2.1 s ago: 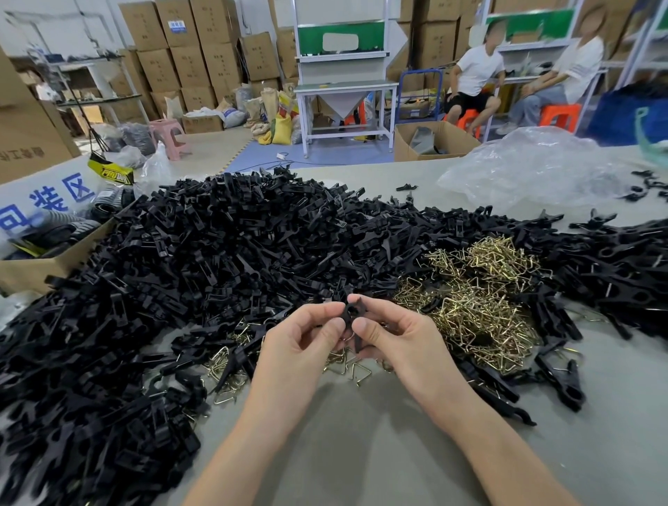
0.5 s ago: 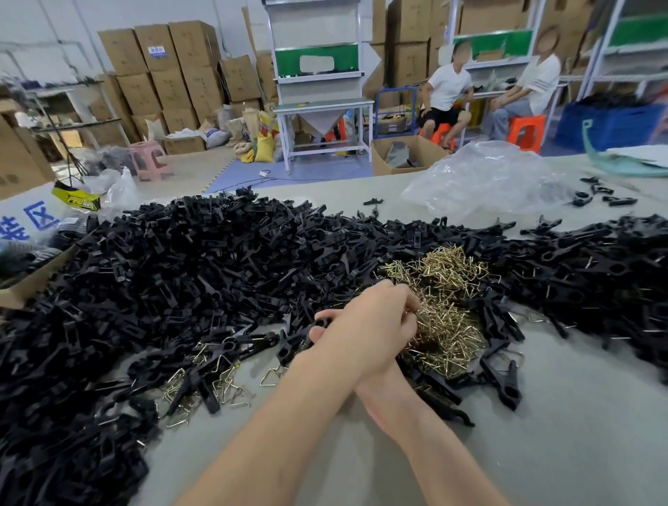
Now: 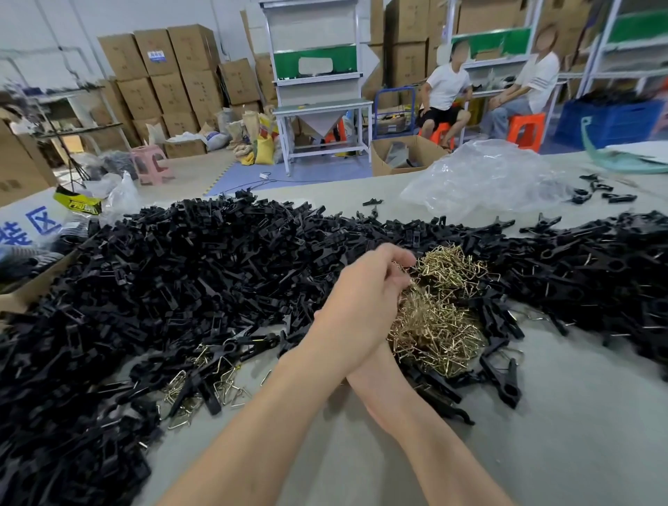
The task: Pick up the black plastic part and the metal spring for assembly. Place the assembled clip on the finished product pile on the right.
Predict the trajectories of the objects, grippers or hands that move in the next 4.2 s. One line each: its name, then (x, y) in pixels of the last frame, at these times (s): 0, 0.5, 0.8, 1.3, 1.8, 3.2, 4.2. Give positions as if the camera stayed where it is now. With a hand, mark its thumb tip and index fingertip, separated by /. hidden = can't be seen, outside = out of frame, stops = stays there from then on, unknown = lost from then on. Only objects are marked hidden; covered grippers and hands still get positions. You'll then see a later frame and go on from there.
black plastic clip: hidden (330, 321) (302, 329) (302, 327) (301, 347) (301, 341) (590, 349)
brass wire spring: (408, 274) (334, 274) (266, 317) (283, 324) hidden hidden hidden
left hand: (401, 272)/(416, 263) (324, 264)/(335, 263) (259, 318)/(272, 318) (276, 327)/(287, 325) (277, 332)/(304, 343) (270, 321)/(306, 333) (259, 327)/(248, 303)

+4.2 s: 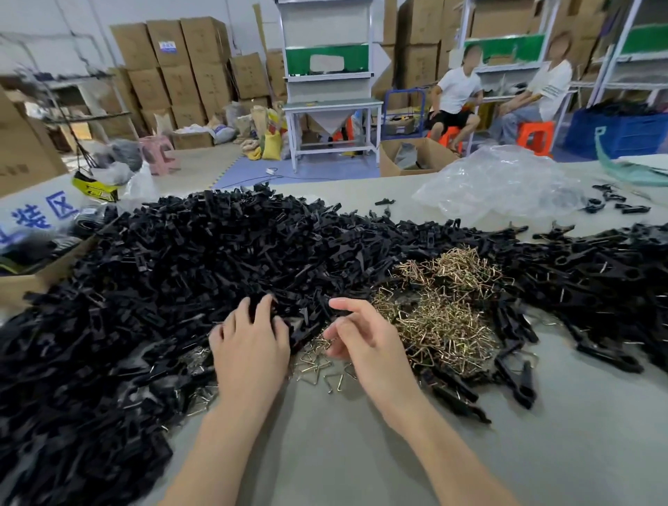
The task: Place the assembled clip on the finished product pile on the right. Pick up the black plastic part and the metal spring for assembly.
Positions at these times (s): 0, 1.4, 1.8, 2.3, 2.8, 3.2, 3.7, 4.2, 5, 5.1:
black plastic clip half: hidden (267, 292) (310, 307) (282, 347) (298, 335) (298, 316) (291, 319) (307, 312) (326, 328) (320, 327)
black plastic clip half: hidden hidden hidden (337, 323) (351, 314) (351, 321) (337, 315) (333, 315) (331, 338) (330, 334)
left hand: (276, 319)/(266, 295) (277, 292)/(282, 279) (319, 315)/(333, 318) (269, 300)/(285, 311) (293, 308)/(303, 300) (306, 318)/(318, 306) (303, 320)/(305, 306) (310, 321)/(318, 305) (316, 327)/(326, 319) (295, 316)/(310, 313)
right hand: (339, 321)/(326, 304) (340, 320)/(327, 304) (325, 316)/(318, 293) (326, 322)/(339, 309) (333, 323)/(335, 302) (344, 316)/(330, 299) (322, 323)/(326, 304) (323, 331)/(328, 304) (330, 327)/(318, 309) (336, 319)/(327, 306)

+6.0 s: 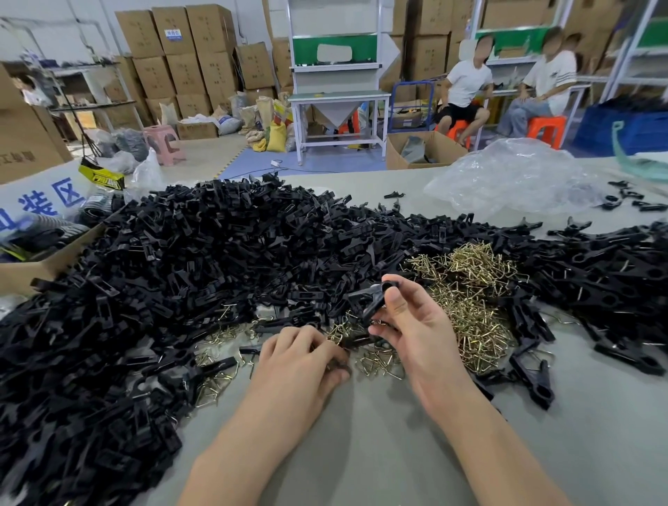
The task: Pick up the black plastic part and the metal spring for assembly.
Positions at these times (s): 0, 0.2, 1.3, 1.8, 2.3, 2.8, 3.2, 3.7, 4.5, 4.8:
black plastic clip half: (369, 295) (369, 295) (334, 309) (332, 311) (331, 314) (336, 343) (332, 354) (336, 355) (648, 202) hidden
black plastic clip half: (376, 304) (375, 303) (337, 319) (335, 320) (334, 323) (341, 349) (338, 361) (342, 361) (659, 205) hidden
brass wire spring: hidden (336, 355) (322, 316) (321, 317) (322, 322) hidden hidden hidden hidden hidden
left hand: (352, 362)/(350, 342) (348, 353)/(344, 354) (313, 311)/(322, 313) (314, 308)/(324, 312) (314, 312)/(329, 321) (330, 305)/(376, 338) (341, 323)/(364, 336) (340, 319)/(366, 330) (318, 321)/(343, 329) (310, 323)/(324, 317)
right hand: (385, 291)/(378, 278) (385, 291)/(378, 276) (345, 320)/(351, 308) (345, 322)/(349, 309) (339, 326)/(341, 308) (316, 345)/(316, 332) (310, 363)/(311, 353) (310, 362)/(312, 351) (630, 200)/(637, 224) (417, 276)/(426, 252)

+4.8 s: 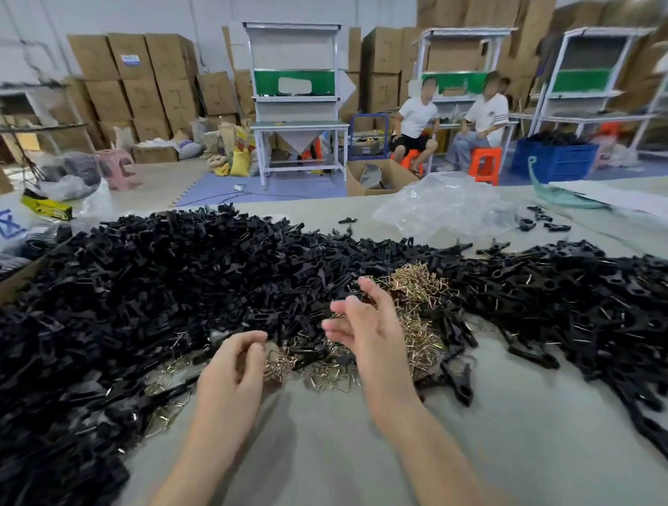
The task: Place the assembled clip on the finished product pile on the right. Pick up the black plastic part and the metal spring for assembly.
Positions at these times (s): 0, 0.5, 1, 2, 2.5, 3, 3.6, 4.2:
black plastic clip half: hidden hidden hidden (156, 309) (236, 329) (225, 333) (249, 324) (269, 328)
left hand: (258, 345)/(271, 339) (205, 348)/(198, 338) (199, 344)/(190, 343) (153, 306)/(163, 306) (233, 325)/(237, 316) (233, 319)/(242, 316) (248, 323)/(261, 326) (259, 332)/(273, 316)
right hand: (350, 297)/(358, 275) (299, 328)/(290, 308) (298, 328)/(285, 311) (299, 330)/(286, 316) (257, 340)/(247, 324) (240, 372)/(235, 347) (280, 324)/(274, 337) (283, 338)/(272, 318)

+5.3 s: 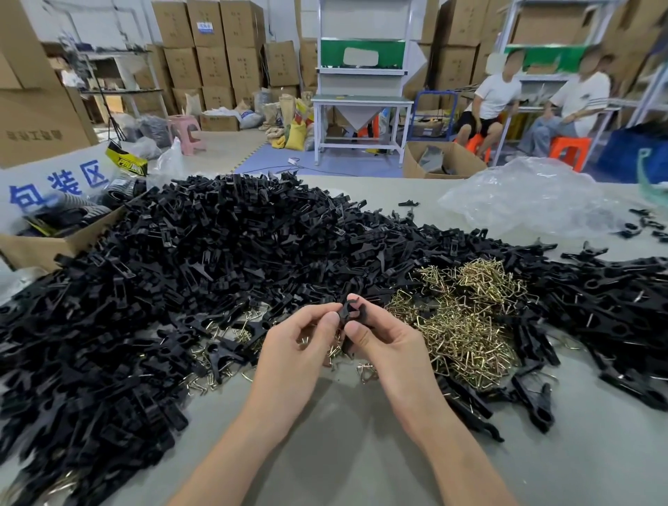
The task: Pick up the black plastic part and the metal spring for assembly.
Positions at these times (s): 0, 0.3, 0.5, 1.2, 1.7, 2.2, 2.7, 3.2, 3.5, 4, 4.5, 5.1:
black plastic clip half: (345, 312) (350, 313) (351, 318) (384, 300) (376, 301) (372, 303) (362, 306) (355, 313) (354, 312) (346, 314) (349, 313) (344, 322)
black plastic clip half: (357, 312) (359, 313) (360, 317) (383, 309) (374, 311) (370, 314) (361, 317) (353, 323) (352, 321) (347, 324) (350, 323) (362, 333)
brass wire spring: hidden hidden hidden hidden (338, 337) (334, 332) (331, 314) (335, 313) (336, 310) (331, 314) (333, 315) hidden
left hand: (334, 317)/(345, 308) (337, 322)/(349, 311) (339, 324)/(351, 315) (356, 353)/(348, 335) (336, 334)/(344, 324) (326, 325)/(336, 324) (323, 312)/(331, 315) (332, 315)/(337, 317) (332, 311)/(340, 310) (324, 318)/(333, 327) (329, 319)/(337, 330) (353, 317)/(356, 337)
right hand: (343, 324)/(343, 295) (346, 325)/(351, 290) (344, 329)/(349, 301) (393, 303)/(397, 294) (380, 306)/(386, 298) (377, 309)/(383, 299) (367, 317)/(375, 304) (344, 327)/(365, 314) (343, 327)/(363, 313) (335, 331)/(360, 315) (337, 331)/(361, 316) (341, 336)/(348, 322)

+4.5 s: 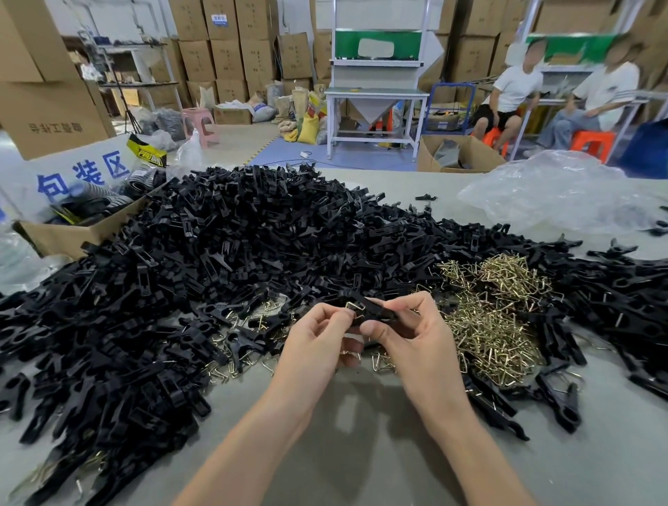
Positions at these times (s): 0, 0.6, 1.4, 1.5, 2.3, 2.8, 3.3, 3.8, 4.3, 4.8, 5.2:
black plastic clip half: (371, 307) (366, 315) (356, 319) (355, 318) (347, 319) (345, 318) (344, 320) stops
black plastic clip half: (372, 317) (384, 327) (381, 329) (380, 329) (387, 345) stops
left hand: (350, 312)/(358, 323) (375, 311)/(377, 332) (376, 320)/(375, 351) (371, 320)/(374, 352) (383, 326)/(376, 352) (381, 336)/(384, 351) (380, 332)/(378, 353) (381, 331)/(378, 356) (382, 331)/(379, 359) (380, 328)/(374, 352) (374, 331)/(369, 357)
right hand: (359, 324)/(383, 310) (362, 330)/(370, 316) (362, 339)/(358, 315) (365, 342)/(356, 317) (354, 348)/(351, 326) (354, 346)/(349, 323) (352, 348)/(351, 322) (358, 353)/(352, 325) (359, 353)/(352, 327) (351, 347)/(348, 323) (355, 349)/(349, 323)

